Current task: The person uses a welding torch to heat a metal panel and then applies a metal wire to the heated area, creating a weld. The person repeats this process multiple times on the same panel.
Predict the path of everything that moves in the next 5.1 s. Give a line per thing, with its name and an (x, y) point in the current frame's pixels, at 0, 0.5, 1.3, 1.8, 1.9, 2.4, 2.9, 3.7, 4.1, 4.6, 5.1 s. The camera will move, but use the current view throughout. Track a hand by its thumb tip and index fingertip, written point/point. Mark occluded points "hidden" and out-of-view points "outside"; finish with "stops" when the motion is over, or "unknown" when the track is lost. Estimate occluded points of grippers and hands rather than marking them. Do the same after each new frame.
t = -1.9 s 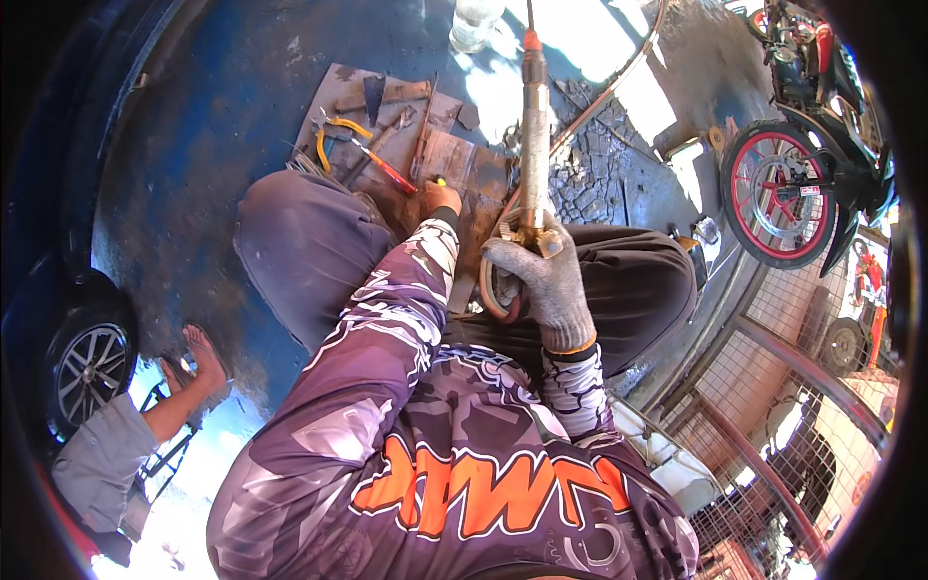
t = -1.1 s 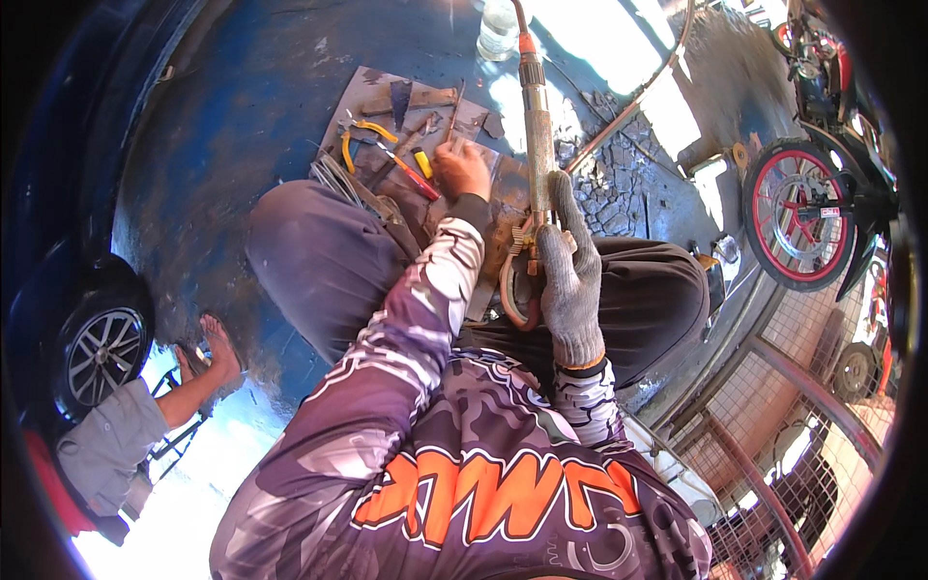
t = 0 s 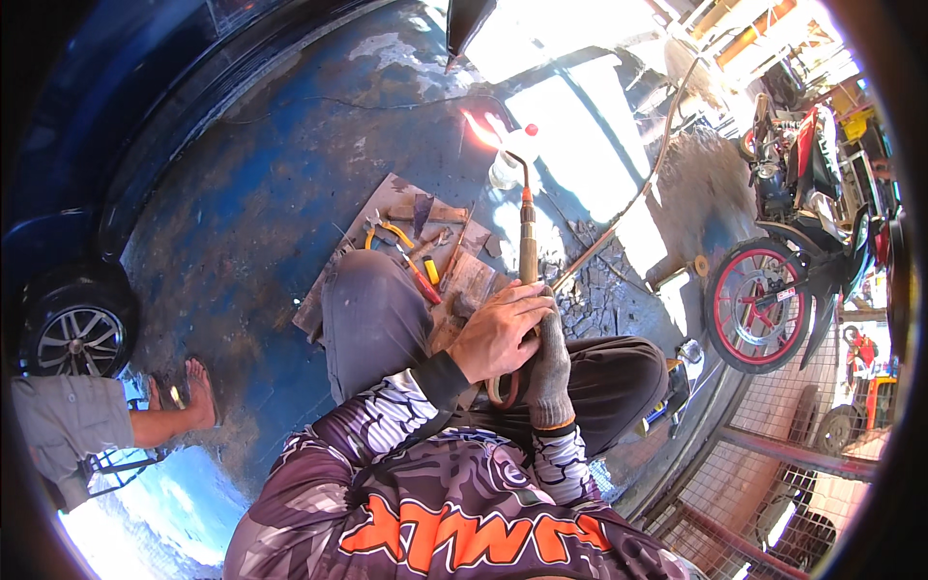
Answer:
brass gas welding torch: (529, 258) (537, 253) (540, 261) (542, 260) (541, 260) (543, 261) (551, 271) (548, 259) (548, 250) (518, 246) (555, 196)
coil of silver filler wire: (355, 267) (355, 267) (355, 267) (355, 267) (355, 267) (355, 267) (355, 267) (355, 267) (343, 260) (307, 240) (357, 83)
left hand: (536, 339)/(551, 311) (535, 336)/(546, 293) (524, 329)/(520, 323) (528, 327)/(526, 315) (528, 327)/(525, 313) (537, 328)/(528, 307) (276, 268)/(283, 267) (387, 291)/(382, 294) (362, 265)/(327, 263) (294, 228)/(298, 213) (314, 27)/(342, 10)
right hand: (550, 320)/(536, 301) (549, 324)/(545, 298) (548, 318)/(551, 289) (552, 316)/(549, 291) (554, 316)/(552, 289) (550, 317)/(554, 290) (570, 312)/(568, 289) (562, 310)/(569, 293) (557, 307)/(565, 289) (538, 315)/(541, 279) (573, 299)/(578, 218)

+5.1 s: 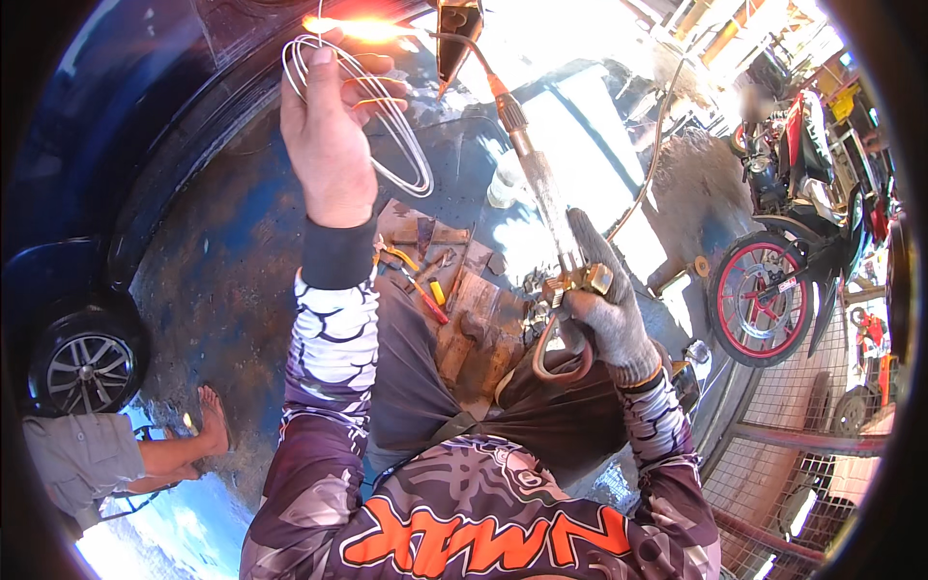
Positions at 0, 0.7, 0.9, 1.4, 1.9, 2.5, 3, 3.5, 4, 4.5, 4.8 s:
brass gas welding torch: (551, 210) (496, 218) (482, 231) (498, 255) (503, 261) (490, 251) (451, 256) (452, 251) (454, 253) (491, 223) (485, 229)
coil of silver filler wire: (362, 116) (472, 255) (463, 268) (476, 303) (479, 285) (467, 284) (432, 286) (436, 283) (434, 284) (469, 256) (467, 258)
left hand: (320, 64)/(343, 46) (486, 203)/(500, 205) (473, 206)/(489, 220) (481, 219)/(500, 234) (488, 222)/(506, 235) (475, 221)/(491, 233) (432, 220)/(448, 235) (437, 223)/(448, 242) (438, 220)/(455, 230) (482, 191)/(495, 200) (476, 202)/(491, 213)
right hand: (575, 305)/(574, 230) (536, 326)/(533, 255) (551, 316)/(561, 241) (570, 563)/(523, 544) (521, 556)/(504, 535) (517, 453)/(482, 433) (473, 22)/(459, 15) (509, 8)/outside (499, 125)/(481, 116) (517, 323)/(523, 256) (511, 321)/(510, 268)

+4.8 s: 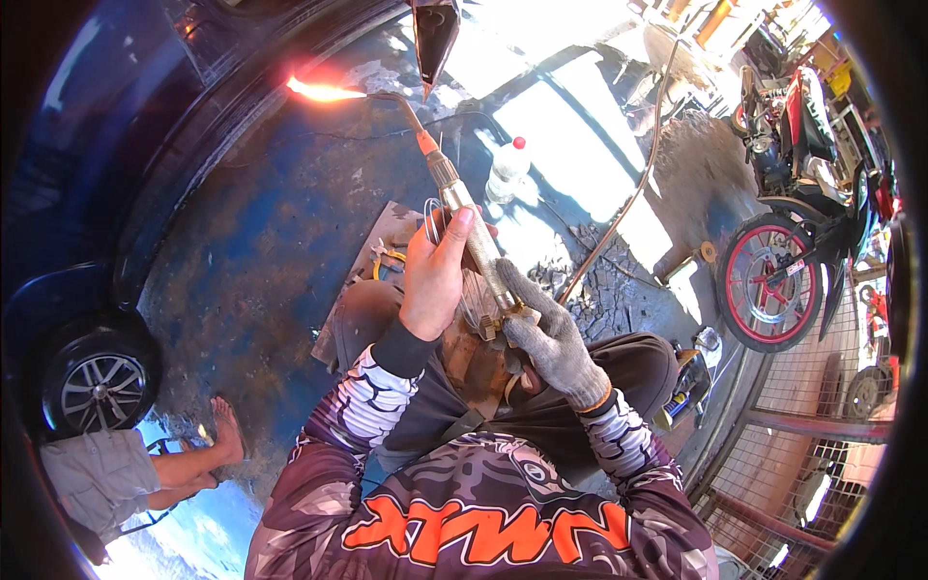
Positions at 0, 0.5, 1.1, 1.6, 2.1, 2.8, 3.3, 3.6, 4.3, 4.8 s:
brass gas welding torch: (476, 235) (478, 235) (484, 236) (486, 239) (486, 240) (512, 257) (516, 268) stops
coil of silver filler wire: (455, 268) (457, 271) (457, 266) (458, 264) (461, 264) (482, 322) (497, 330) stops
left hand: (463, 209)/(480, 218) (468, 217)/(482, 218) (472, 217)/(486, 218) (477, 222)/(488, 223) (479, 220)/(492, 221) (502, 306)/(499, 304) (524, 322)/(513, 318) stops
right hand: (506, 327)/(504, 272) (511, 326)/(511, 274) (521, 325)/(520, 269) (524, 326)/(522, 268) (526, 326)/(524, 270) (541, 307)/(535, 279) stops

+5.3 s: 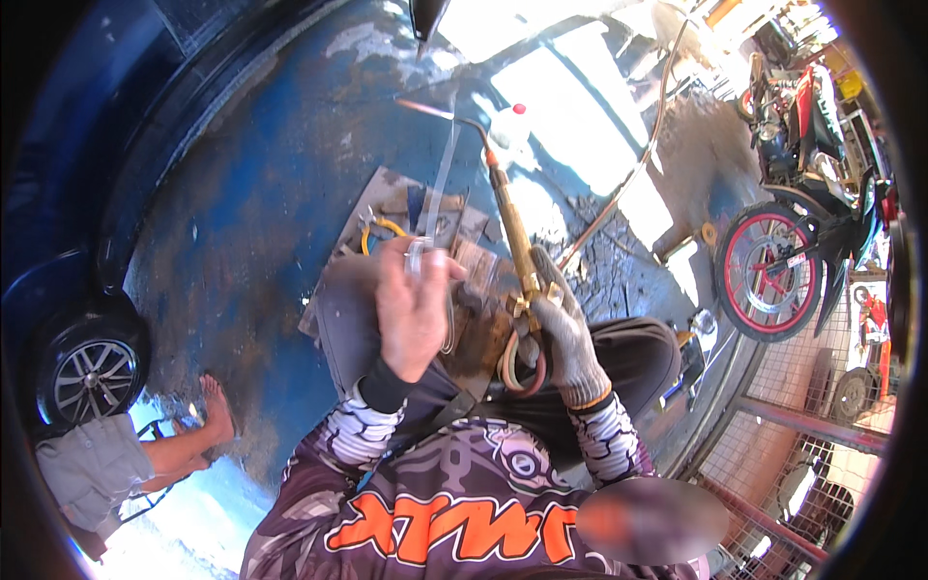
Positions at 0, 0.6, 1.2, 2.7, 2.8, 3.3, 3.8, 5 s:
brass gas welding torch: (516, 236) (555, 147) (545, 171) (536, 140) (539, 145) (544, 153) stops
coil of silver filler wire: (432, 290) (367, 117) (382, 120) (396, 125) (385, 138) (385, 148) stops
left hand: (440, 255)/(430, 244) (326, 54)/(350, 49) (343, 49)/(361, 53) (373, 54)/(388, 66) (359, 69)/(375, 81) (363, 78)/(377, 90) stops
right hand: (538, 300)/(535, 261) (575, 275)/(584, 207) (563, 287)/(577, 220) (547, 254)/(562, 194) (564, 247)/(573, 194) (574, 253)/(581, 197) (571, 258)/(575, 201) (574, 262)/(577, 203)

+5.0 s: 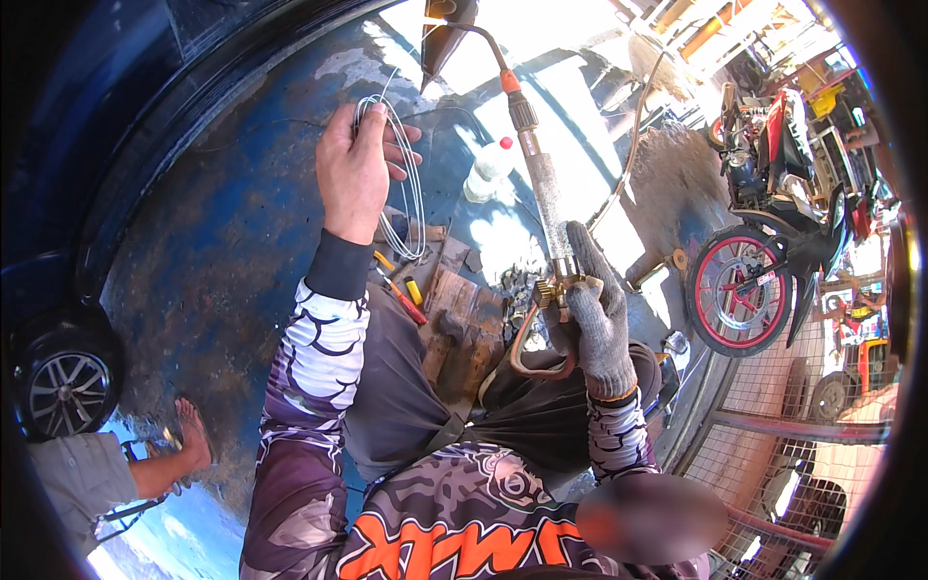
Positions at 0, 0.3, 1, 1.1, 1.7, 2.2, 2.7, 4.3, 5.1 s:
brass gas welding torch: (542, 188) (543, 188) (543, 189) (544, 189) (551, 176) (545, 160) (537, 156) (536, 157) (536, 166)
coil of silver filler wire: (394, 177) (395, 176) (397, 176) (397, 176) (398, 142) (411, 139) stops
right hand: (570, 289)/(570, 235) (569, 288)/(571, 233) (571, 284)/(574, 230) (570, 286)/(573, 232) (560, 288)/(576, 227) (546, 276)/(565, 219) (536, 274)/(557, 219) (530, 273)/(551, 216) (530, 280)/(552, 225)

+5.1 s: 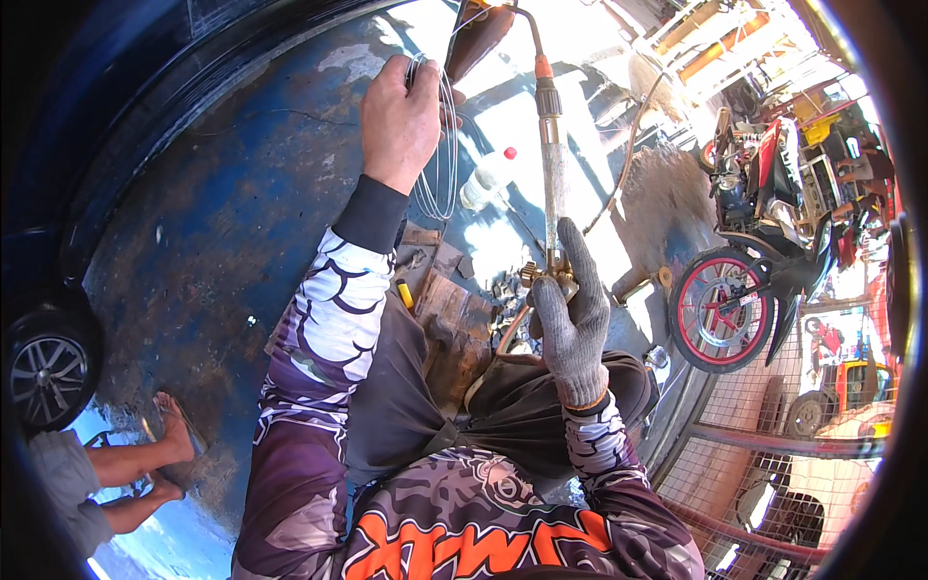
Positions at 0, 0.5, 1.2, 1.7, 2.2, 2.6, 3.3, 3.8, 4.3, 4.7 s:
brass gas welding torch: (552, 174) (551, 166) (552, 166) (551, 165) (549, 163) (551, 164) (550, 166) (547, 167) (548, 165) (551, 228)
coil of silver filler wire: (435, 139) (434, 132) (435, 133) (435, 131) (435, 131) (435, 131) (430, 133) (432, 134) (431, 130) (296, 210)
left hand: (433, 63)/(438, 82) (433, 58)/(439, 75) (433, 57)/(439, 76) (432, 56)/(440, 72) (432, 55)/(440, 71) (431, 56)/(439, 72) (426, 60)/(434, 76) (430, 60)/(437, 76) (426, 58)/(434, 71) (270, 178)/(277, 173)
right hand: (540, 284)/(563, 232) (539, 274)/(562, 224) (536, 274)/(560, 225) (535, 273)/(558, 222) (535, 273)/(558, 223) (535, 272)/(559, 221) (536, 277)/(560, 225) (535, 275)/(559, 222) (537, 274)/(561, 221) (558, 339)/(574, 266)

